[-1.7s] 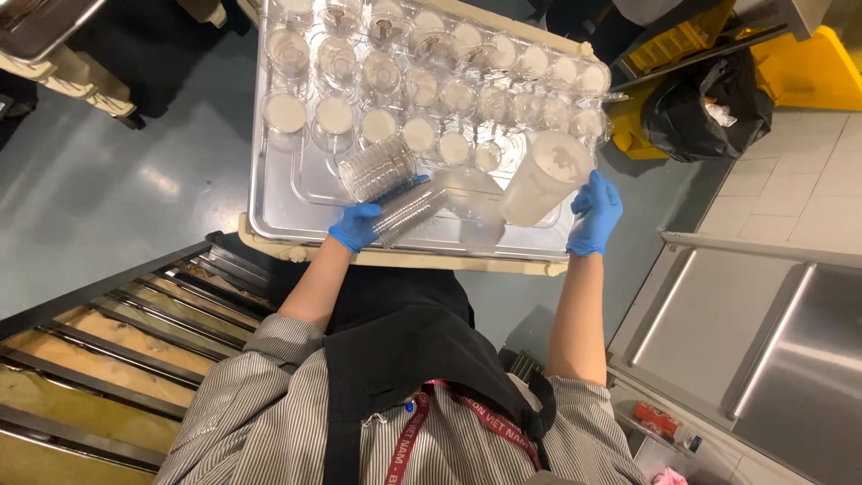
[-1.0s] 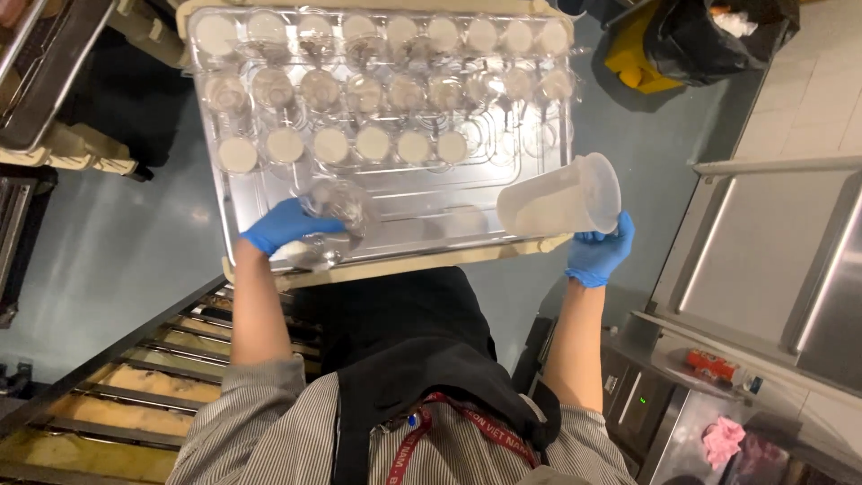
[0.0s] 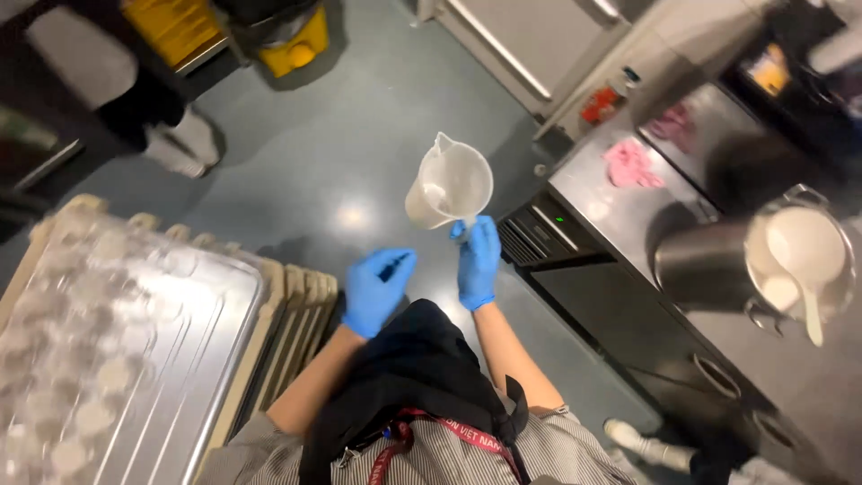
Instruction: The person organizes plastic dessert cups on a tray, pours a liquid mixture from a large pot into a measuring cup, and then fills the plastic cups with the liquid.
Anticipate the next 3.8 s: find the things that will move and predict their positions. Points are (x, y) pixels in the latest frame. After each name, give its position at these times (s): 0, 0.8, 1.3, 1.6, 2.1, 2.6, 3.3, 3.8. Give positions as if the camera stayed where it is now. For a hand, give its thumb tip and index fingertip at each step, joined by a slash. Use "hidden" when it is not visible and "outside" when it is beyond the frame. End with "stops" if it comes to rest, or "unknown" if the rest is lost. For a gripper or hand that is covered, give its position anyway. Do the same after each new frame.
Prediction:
translucent plastic measuring jug: (450, 183) (666, 144) (752, 141) (801, 153) (823, 152) (835, 154) outside outside
large cream plastic ladle: (805, 249) outside (852, 228) outside outside outside outside outside
left hand: (404, 261)/(401, 255) (632, 145)/(625, 152) (709, 147)/(710, 149) (762, 158)/(759, 159) (784, 149)/(770, 154) (792, 147)/(794, 148) outside/(856, 200) outside
right hand: (475, 225)/(467, 233) (809, 262)/(840, 263) (818, 295)/(822, 310) (824, 301)/(837, 303) (795, 290)/(803, 294) (821, 311)/(807, 319) outside outside

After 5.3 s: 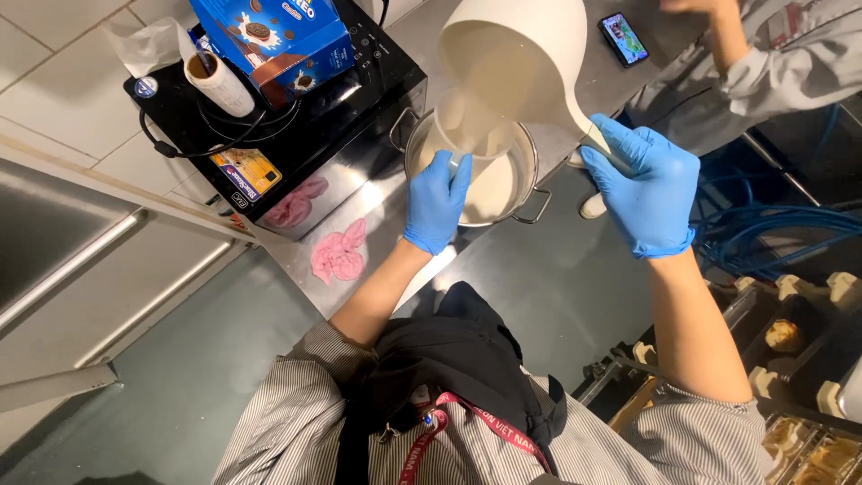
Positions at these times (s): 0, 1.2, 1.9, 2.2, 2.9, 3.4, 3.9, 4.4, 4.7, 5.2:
translucent plastic measuring jug: (465, 131) (421, 125) (414, 123) (412, 124) (413, 128) (452, 138) (461, 138) stops
large cream plastic ladle: (516, 57) (522, 102) (464, 177) (468, 173) (531, 91) (549, 46) (542, 48) (538, 46) (534, 46) (527, 50)
left hand: (468, 162)/(453, 172) (411, 160)/(404, 168) (400, 160)/(394, 172) (398, 161)/(394, 172) (403, 161)/(395, 177) (444, 163)/(431, 176) (454, 165)/(442, 177) (453, 167)/(441, 182) stops
right hand: (584, 153)/(598, 116) (570, 161)/(574, 143) (504, 200)/(505, 188) (522, 198)/(523, 197) (602, 150)/(594, 153) (631, 124)/(623, 116) (626, 129)/(625, 111) (623, 130)/(623, 108) (623, 135)/(622, 105) (615, 136)/(613, 106)

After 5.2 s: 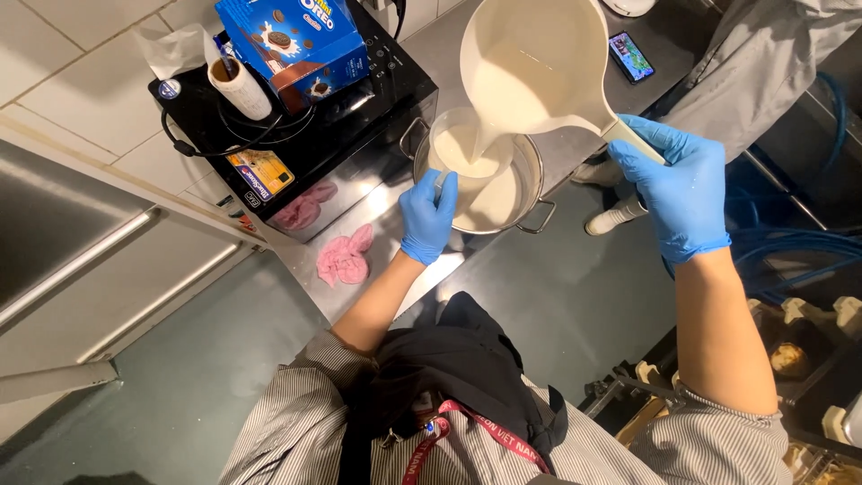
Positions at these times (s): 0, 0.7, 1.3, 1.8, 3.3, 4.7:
translucent plastic measuring jug: (469, 147) (468, 150) (446, 157) (443, 142) (408, 201) (201, 289)
large cream plastic ladle: (535, 62) (530, 63) (534, 83) (470, 179) (465, 164) (465, 164)
pink cleaning cloth: (345, 257) (345, 257) (345, 257) (345, 257) (345, 257) (322, 300)
left hand: (454, 175)/(444, 191) (450, 177)/(442, 192) (414, 191)/(415, 211) (409, 180)/(410, 205) (379, 234)/(376, 250) (146, 331)/(137, 320)
right hand: (618, 144)/(616, 116) (613, 136)/(605, 116) (599, 146)/(591, 148) (524, 192)/(530, 191) (459, 258)/(448, 259) (334, 293)/(323, 283)

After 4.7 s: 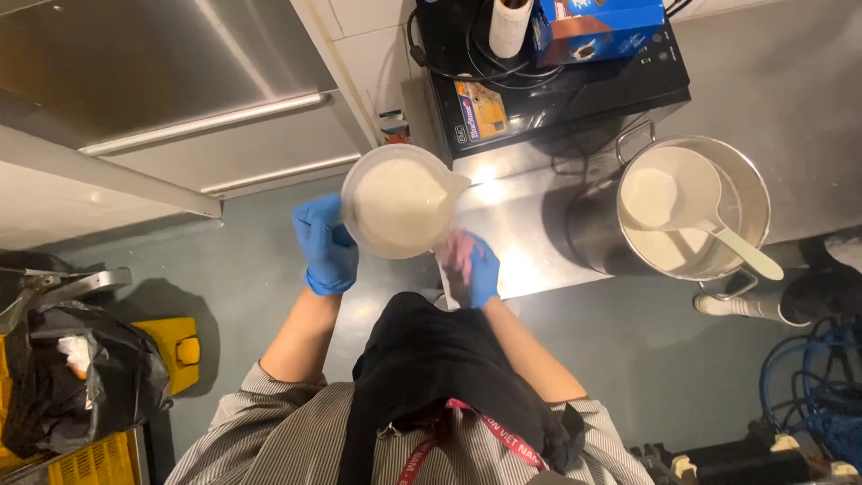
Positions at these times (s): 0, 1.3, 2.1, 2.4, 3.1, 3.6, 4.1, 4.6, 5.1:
translucent plastic measuring jug: (400, 202) (504, 186) (498, 230) (527, 254) (545, 255) (566, 302) (588, 345) (577, 313) (562, 291)
pink cleaning cloth: (457, 253) (548, 209) (498, 217) (487, 218) (487, 218) (509, 223) (551, 257) (555, 260) (540, 255)
left hand: (342, 217)/(344, 205) (446, 179)/(443, 215) (458, 227)/(456, 247) (493, 257)/(486, 268) (501, 270)/(511, 261) (503, 232)/(513, 206) (547, 270)/(561, 260) (549, 259)/(561, 244) (530, 263)/(551, 242)
right hand: (469, 252)/(462, 238) (556, 219)/(559, 195) (521, 271)/(523, 261) (526, 298)/(529, 293) (523, 281)/(526, 283) (576, 339)/(578, 325) (599, 388)/(599, 375) (600, 359)/(601, 338) (583, 333)/(578, 323)

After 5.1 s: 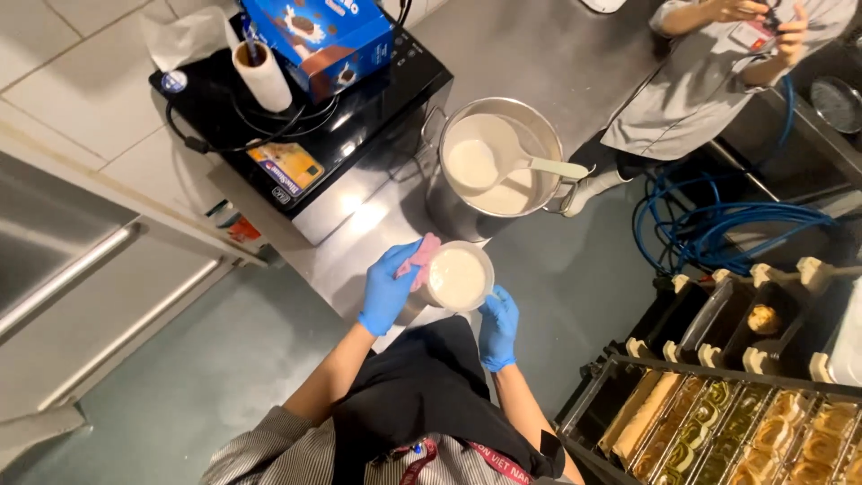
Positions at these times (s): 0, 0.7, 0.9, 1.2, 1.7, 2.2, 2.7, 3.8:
translucent plastic measuring jug: (455, 276) (472, 278) (476, 280) (488, 297) (599, 420) outside outside outside
pink cleaning cloth: (422, 257) (375, 284) stops
left hand: (413, 270)/(419, 242) (396, 185)/(365, 141) outside (373, 59)/outside (505, 396)/(493, 382) outside outside outside
right hand: (491, 299)/(483, 294) (508, 303)/(501, 291) (514, 306)/(506, 295) (524, 324)/(513, 313) (622, 480)/(619, 453) outside outside outside

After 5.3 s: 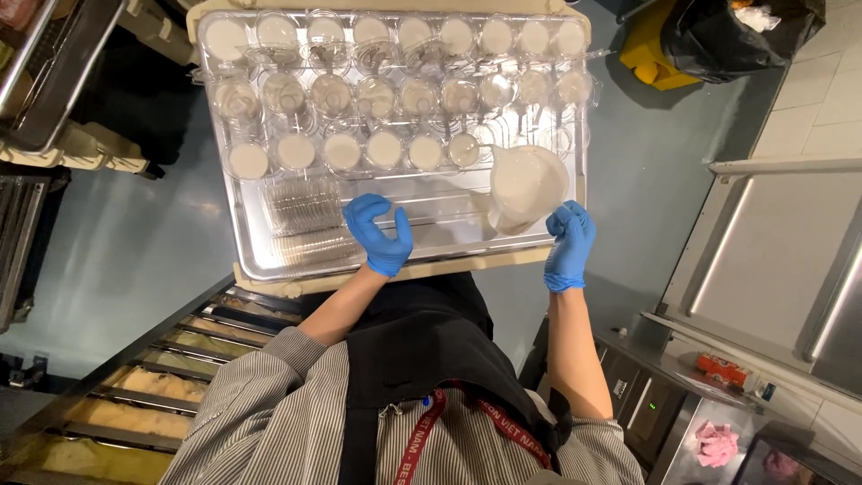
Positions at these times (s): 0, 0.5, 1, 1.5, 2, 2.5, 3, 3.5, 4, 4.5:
translucent plastic measuring jug: (525, 187) (524, 186) (530, 179) (555, 172) (559, 177) (560, 178) (558, 179) (559, 179) (556, 165) (591, 172)
left hand: (398, 208)/(385, 205) (421, 233)/(417, 229) (427, 237)/(428, 231) (426, 236)/(426, 229) (425, 235)/(426, 228) (426, 235)/(426, 228) (426, 235)/(425, 227) (426, 234)/(425, 226) (427, 231)/(427, 225) (496, 163)/(492, 118)
right hand: (560, 212)/(565, 229) (557, 211)/(563, 228) (568, 210)/(570, 225) (592, 199)/(590, 215) (594, 196)/(589, 210) (593, 197)/(591, 214) (592, 197)/(592, 217) (593, 196)/(594, 216) (595, 192)/(595, 212) (630, 210)/(627, 227)

